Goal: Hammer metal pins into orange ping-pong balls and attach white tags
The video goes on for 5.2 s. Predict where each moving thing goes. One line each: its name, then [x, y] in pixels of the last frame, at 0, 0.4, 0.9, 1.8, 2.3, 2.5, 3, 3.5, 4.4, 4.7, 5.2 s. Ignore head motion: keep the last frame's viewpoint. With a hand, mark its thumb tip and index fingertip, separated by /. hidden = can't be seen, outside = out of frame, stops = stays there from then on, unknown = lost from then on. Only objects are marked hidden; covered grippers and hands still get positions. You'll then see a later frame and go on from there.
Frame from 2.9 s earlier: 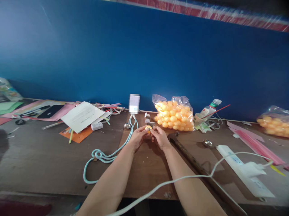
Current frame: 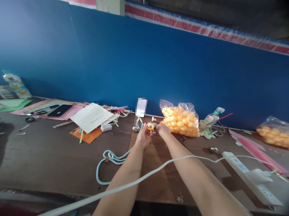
orange ping-pong ball with metal fitting: [150, 126] [149, 126] [150, 128] [153, 130] [156, 131] stops
left hand: [145, 123]/[150, 123] [145, 124]/[150, 123] [147, 125]/[151, 124] [150, 126]/[153, 126] [156, 130]/[157, 127] [157, 131]/[157, 128] [158, 131]/[158, 130] stops

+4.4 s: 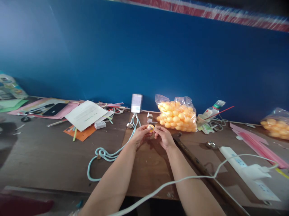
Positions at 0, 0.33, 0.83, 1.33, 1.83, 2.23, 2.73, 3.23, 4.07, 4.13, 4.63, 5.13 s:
right hand: [154, 129]/[154, 129] [154, 129]/[155, 129] [155, 129]/[155, 129] [155, 129]/[155, 130] [154, 129]/[155, 130] [154, 129]/[155, 130] [156, 127]/[156, 129] [154, 129]/[155, 131] [150, 132]/[151, 127] stops

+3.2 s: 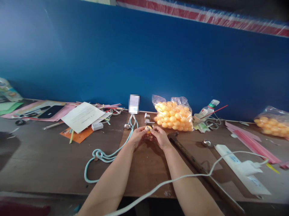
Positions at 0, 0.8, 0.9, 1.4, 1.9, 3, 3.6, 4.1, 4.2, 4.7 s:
orange ping-pong ball with metal fitting: [149, 128] [147, 129] [147, 129] [147, 129] [146, 128] [143, 124] [143, 125] [144, 126] stops

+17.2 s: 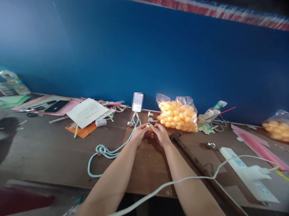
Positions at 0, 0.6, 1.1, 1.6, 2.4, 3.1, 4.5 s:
left hand: [151, 126]/[152, 125] [146, 123]/[149, 122] [148, 123]/[149, 123] [149, 122]/[149, 124] [147, 122]/[147, 123] [146, 121]/[148, 122] [149, 124]/[150, 122]
right hand: [151, 126]/[153, 128] [160, 122]/[156, 124] [159, 123]/[158, 126] [155, 134]/[156, 135] [153, 127]/[155, 128] [157, 125]/[157, 125] [157, 125]/[157, 125]

